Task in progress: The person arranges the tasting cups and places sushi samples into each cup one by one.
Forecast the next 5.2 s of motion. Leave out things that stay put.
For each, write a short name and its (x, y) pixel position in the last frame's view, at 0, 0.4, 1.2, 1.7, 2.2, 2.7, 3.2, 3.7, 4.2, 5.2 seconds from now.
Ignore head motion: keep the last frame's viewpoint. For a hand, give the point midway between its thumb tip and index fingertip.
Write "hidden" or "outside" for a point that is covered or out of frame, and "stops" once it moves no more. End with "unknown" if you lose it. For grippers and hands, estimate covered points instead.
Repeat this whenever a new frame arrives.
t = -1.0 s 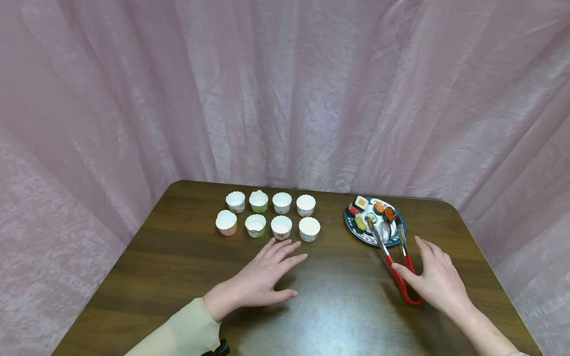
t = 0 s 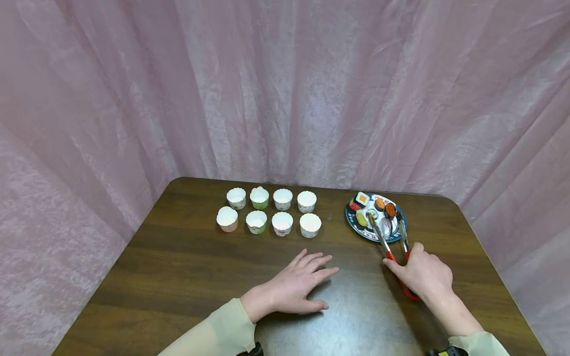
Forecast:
metal tongs with red handles: (398, 254) (398, 254) (416, 232) (429, 213) (429, 197) (419, 193) (404, 197) (399, 200) stops
right hand: (396, 261) (396, 262) (411, 241) (430, 216) (433, 197) (422, 195) (406, 200) (400, 201) stops

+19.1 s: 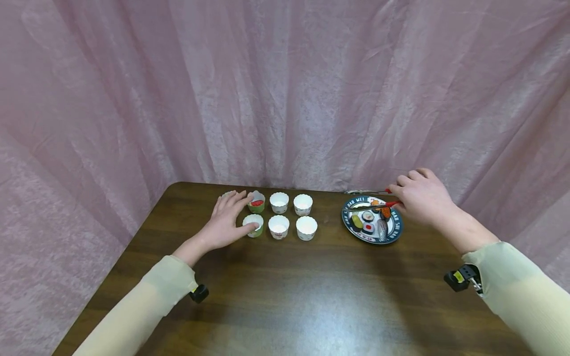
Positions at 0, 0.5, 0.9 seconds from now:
metal tongs with red handles: (387, 198) (392, 206) (394, 219)
left hand: (254, 210) (262, 223) (272, 232)
right hand: (388, 199) (394, 213) (392, 225)

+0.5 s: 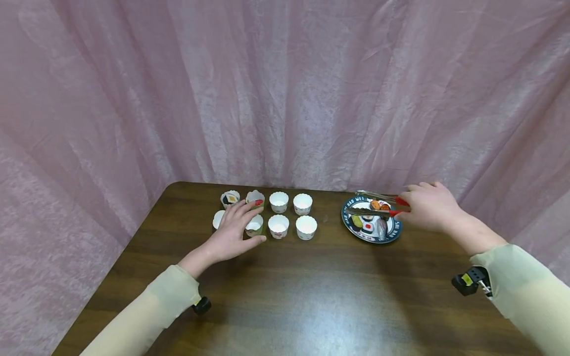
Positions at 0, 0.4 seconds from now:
metal tongs with red handles: (392, 205) (394, 218)
left hand: (262, 222) (272, 232)
right hand: (393, 212) (392, 224)

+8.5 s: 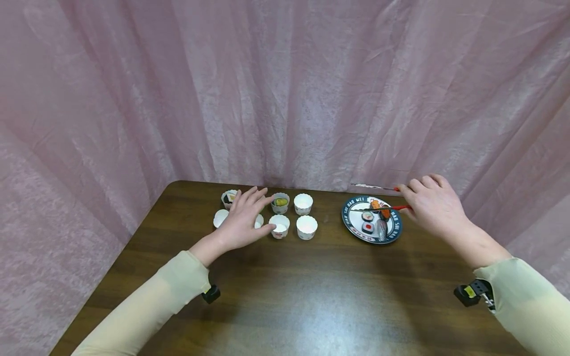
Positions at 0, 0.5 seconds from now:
metal tongs with red handles: (395, 198) (404, 211)
left hand: (273, 210) (284, 228)
right hand: (397, 199) (407, 211)

